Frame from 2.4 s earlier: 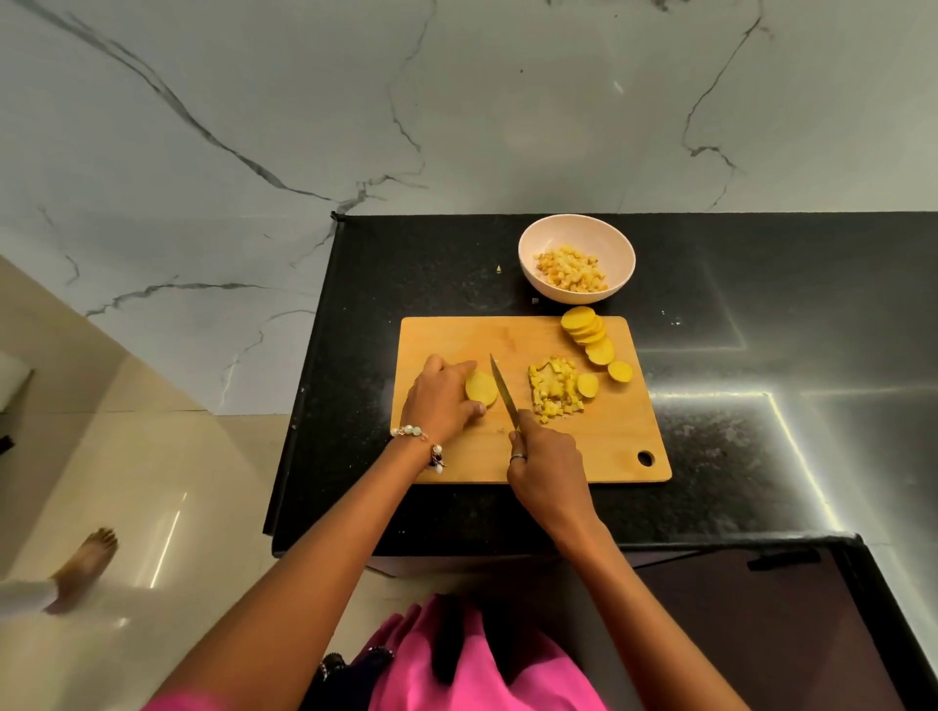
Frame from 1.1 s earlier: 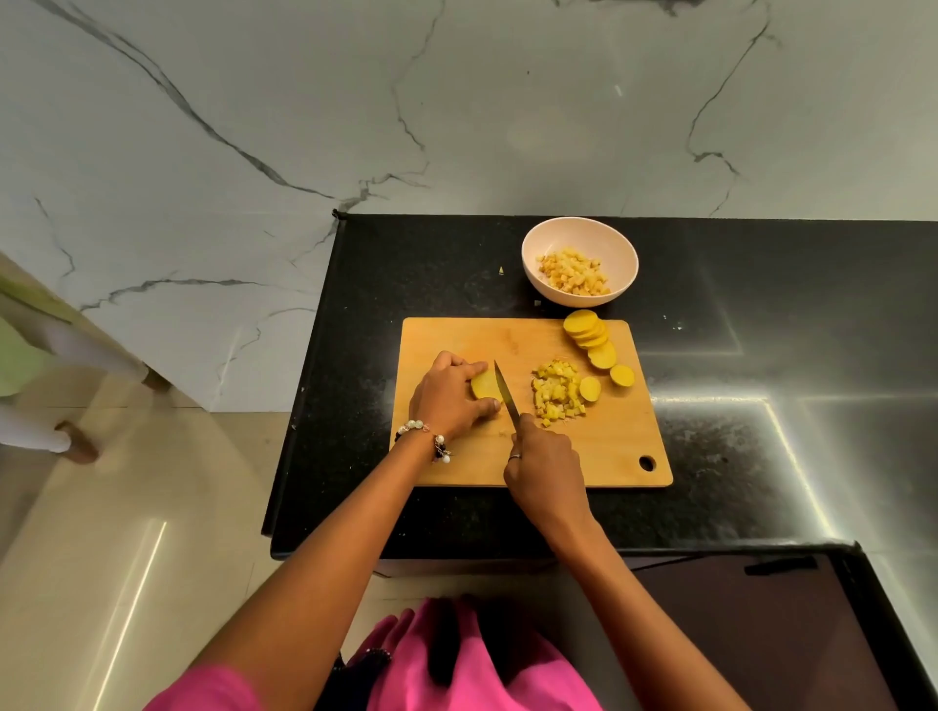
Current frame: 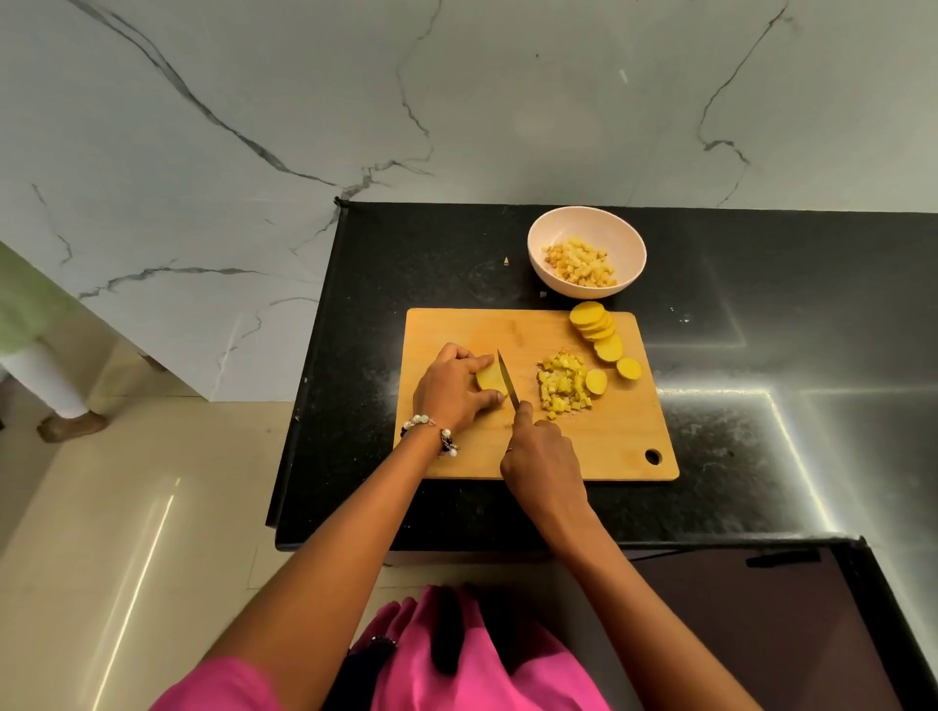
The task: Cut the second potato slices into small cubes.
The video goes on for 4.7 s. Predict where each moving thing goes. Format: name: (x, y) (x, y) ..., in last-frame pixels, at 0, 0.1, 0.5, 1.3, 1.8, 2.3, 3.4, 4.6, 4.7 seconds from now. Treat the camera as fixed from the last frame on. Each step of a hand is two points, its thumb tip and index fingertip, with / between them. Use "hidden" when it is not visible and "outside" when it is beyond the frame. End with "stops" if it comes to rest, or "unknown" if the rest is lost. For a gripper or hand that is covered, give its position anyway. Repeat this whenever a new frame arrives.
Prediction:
small yellow-handled kitchen knife: (517, 406) (514, 406) (512, 418) (503, 399) (508, 410) (500, 417) (502, 432) (545, 407) (543, 406)
left hand: (503, 391)/(488, 349) (502, 391)/(488, 350) (503, 390)/(489, 350) (495, 390)/(482, 352) (492, 393)/(475, 352) (491, 391)/(475, 356) (484, 383)/(471, 360) (474, 365)/(486, 366) (470, 364)/(485, 366)
right hand: (527, 434)/(528, 386) (523, 434)/(524, 386) (517, 450)/(523, 400) (510, 423)/(518, 379) (516, 437)/(519, 397) (508, 447)/(514, 399) (511, 467)/(512, 411) (549, 412)/(543, 402) (547, 411)/(543, 396)

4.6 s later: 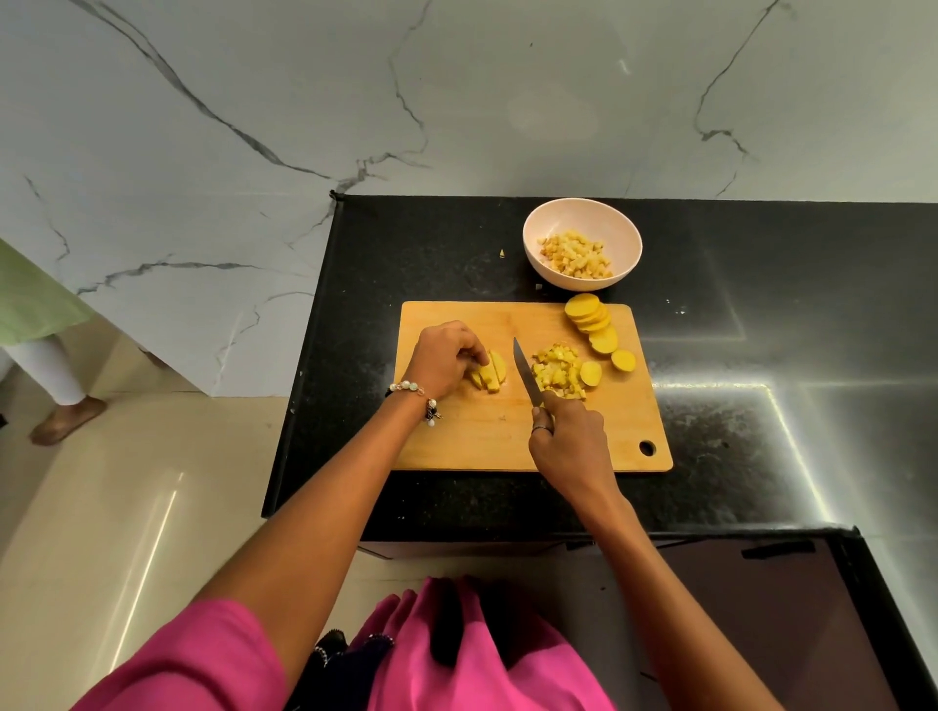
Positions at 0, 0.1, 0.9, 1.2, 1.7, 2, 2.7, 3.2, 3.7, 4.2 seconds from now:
left hand: (468, 357)/(481, 358) (465, 357)/(479, 358) (491, 368)/(482, 334) (490, 375)/(480, 336) (517, 379)/(501, 339) (516, 388)/(502, 347) (511, 381)/(491, 341) (507, 379)/(496, 346) (522, 368)/(466, 354) (489, 386)/(489, 341)
right hand: (542, 404)/(537, 393) (540, 403)/(536, 387) (541, 400)/(537, 395) (540, 398)/(537, 394) (546, 394)/(543, 392) (545, 395)/(543, 387) (526, 411)/(522, 390) (523, 412)/(520, 384) (543, 397)/(541, 378) (529, 405)/(527, 376)

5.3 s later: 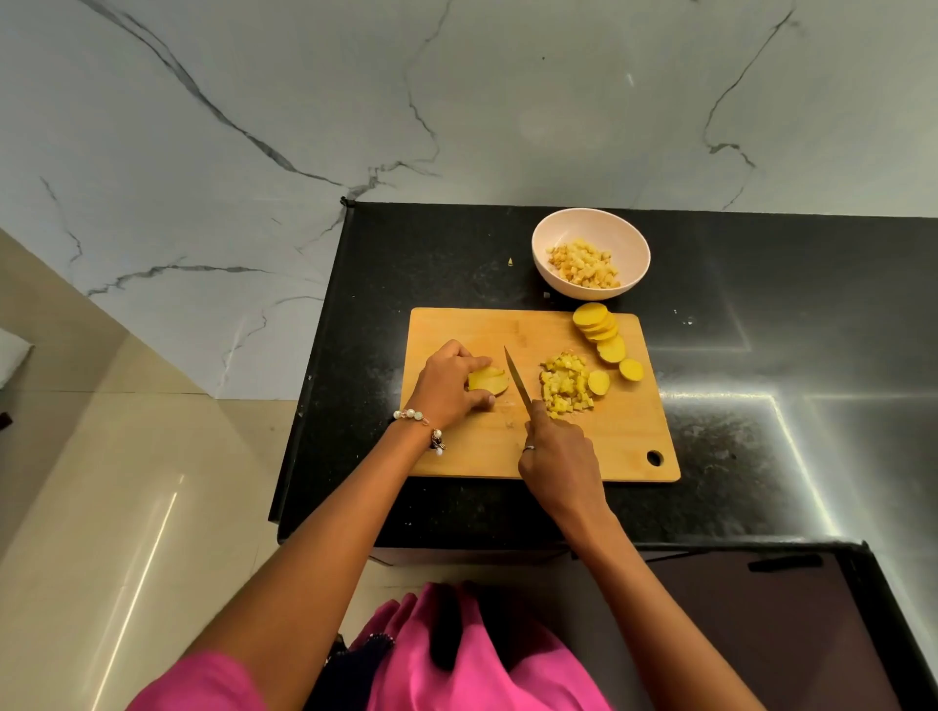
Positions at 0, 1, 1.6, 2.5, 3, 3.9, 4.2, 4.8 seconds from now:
small yellow-handled kitchen knife: (529, 405) (517, 418) (519, 408) (513, 411) (510, 406) (504, 420) (537, 408) (495, 404)
right hand: (531, 428)/(534, 386) (525, 452)/(530, 403) (524, 428)/(525, 393) (524, 440)/(527, 394) (513, 425)/(516, 388) (514, 455)/(518, 402) (545, 440)/(553, 392) (504, 434)/(503, 378)

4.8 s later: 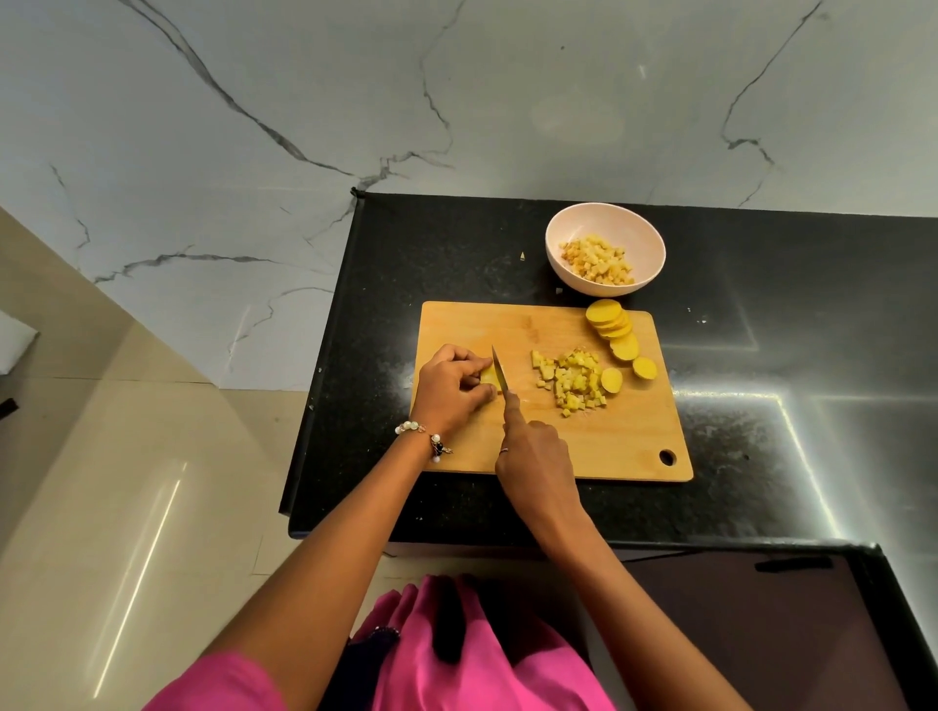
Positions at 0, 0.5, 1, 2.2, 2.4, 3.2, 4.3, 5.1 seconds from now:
small yellow-handled kitchen knife: (509, 400) (509, 405) (507, 397) (540, 405) (513, 405) (509, 409) (496, 394) (497, 406)
left hand: (493, 386)/(486, 356) (495, 386)/(488, 356) (495, 384)/(489, 356) (493, 388)/(483, 356) (492, 385)/(481, 357) (492, 385)/(483, 360) (485, 381)/(475, 363) (458, 358)/(459, 351)
right hand: (517, 430)/(516, 374) (516, 441)/(518, 387) (517, 432)/(515, 379) (542, 417)/(544, 380) (518, 433)/(514, 381) (515, 446)/(517, 391) (504, 427)/(503, 373) (506, 441)/(502, 384)

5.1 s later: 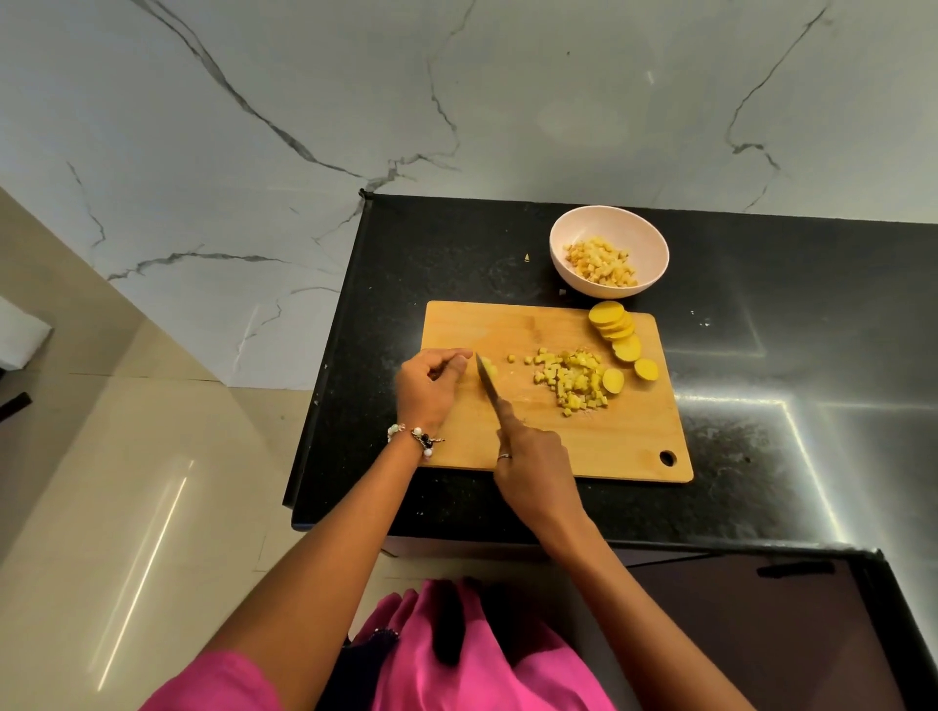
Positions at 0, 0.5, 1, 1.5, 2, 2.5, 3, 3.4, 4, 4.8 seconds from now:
small yellow-handled kitchen knife: (498, 403) (549, 395) (609, 397) (640, 416) (662, 414) (659, 402) (554, 397) (533, 406) (522, 404) (521, 411)
large yellow potato slice stack: (488, 368) (545, 363) hidden hidden hidden hidden hidden hidden hidden hidden
small round potato slice: (613, 380) (613, 380) (613, 380) (613, 380) (617, 380) (580, 348) (491, 386) stops
left hand: (461, 356)/(462, 349) (454, 347)/(462, 345) (530, 383)/(584, 361) (529, 380)/(574, 349) (627, 392)/(608, 371) (597, 337)/(589, 345) (507, 379)/(490, 376) (507, 386)/(501, 358) stops
right hand: (507, 438)/(504, 382) (556, 433)/(557, 375) (610, 448)/(609, 398) (651, 438)/(648, 405) (669, 418)/(654, 419) (666, 407)/(651, 406) (561, 404)/(558, 399) (538, 420)/(546, 384) (530, 429)/(533, 381) (528, 454)/(536, 397)

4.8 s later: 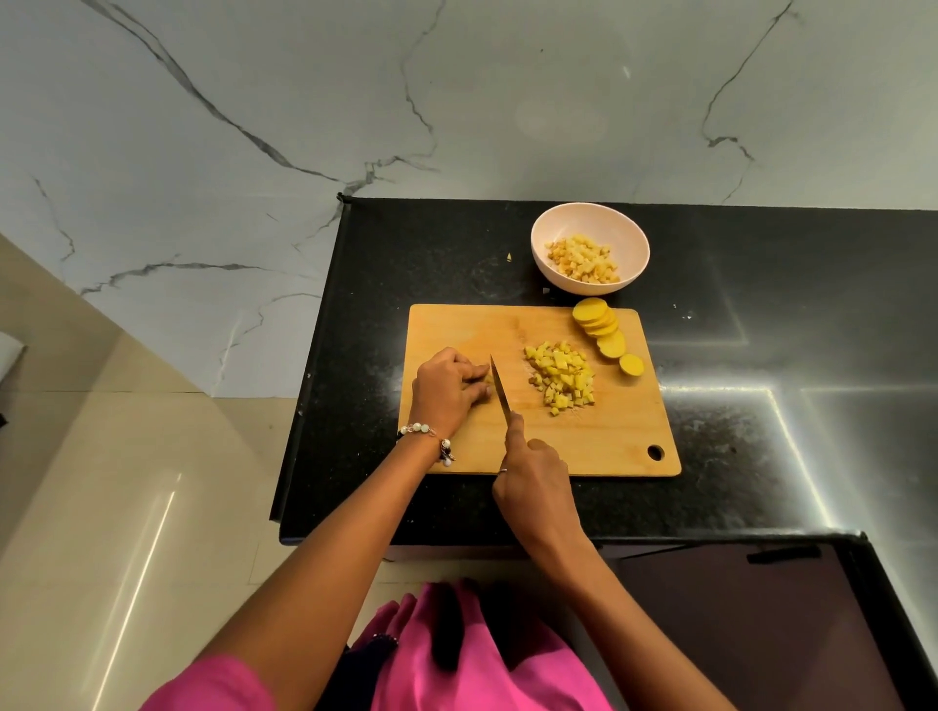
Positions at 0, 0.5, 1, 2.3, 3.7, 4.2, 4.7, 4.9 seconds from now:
small yellow-handled kitchen knife: (509, 413) (507, 407) (510, 413) (503, 423) (496, 411) (488, 401) (500, 414) (503, 408)
left hand: (492, 387)/(483, 365) (485, 385)/(478, 364) (484, 385)/(481, 363) (486, 384)/(478, 366) (477, 383)/(470, 370) (478, 383)/(470, 373) (474, 380)/(478, 348) (467, 375)/(482, 358)
right hand: (517, 456)/(523, 398) (518, 442)/(520, 388) (518, 429)/(519, 398) (515, 462)/(518, 403) (505, 449)/(510, 389) (499, 436)/(501, 385) (512, 455)/(509, 394) (514, 441)/(509, 385)

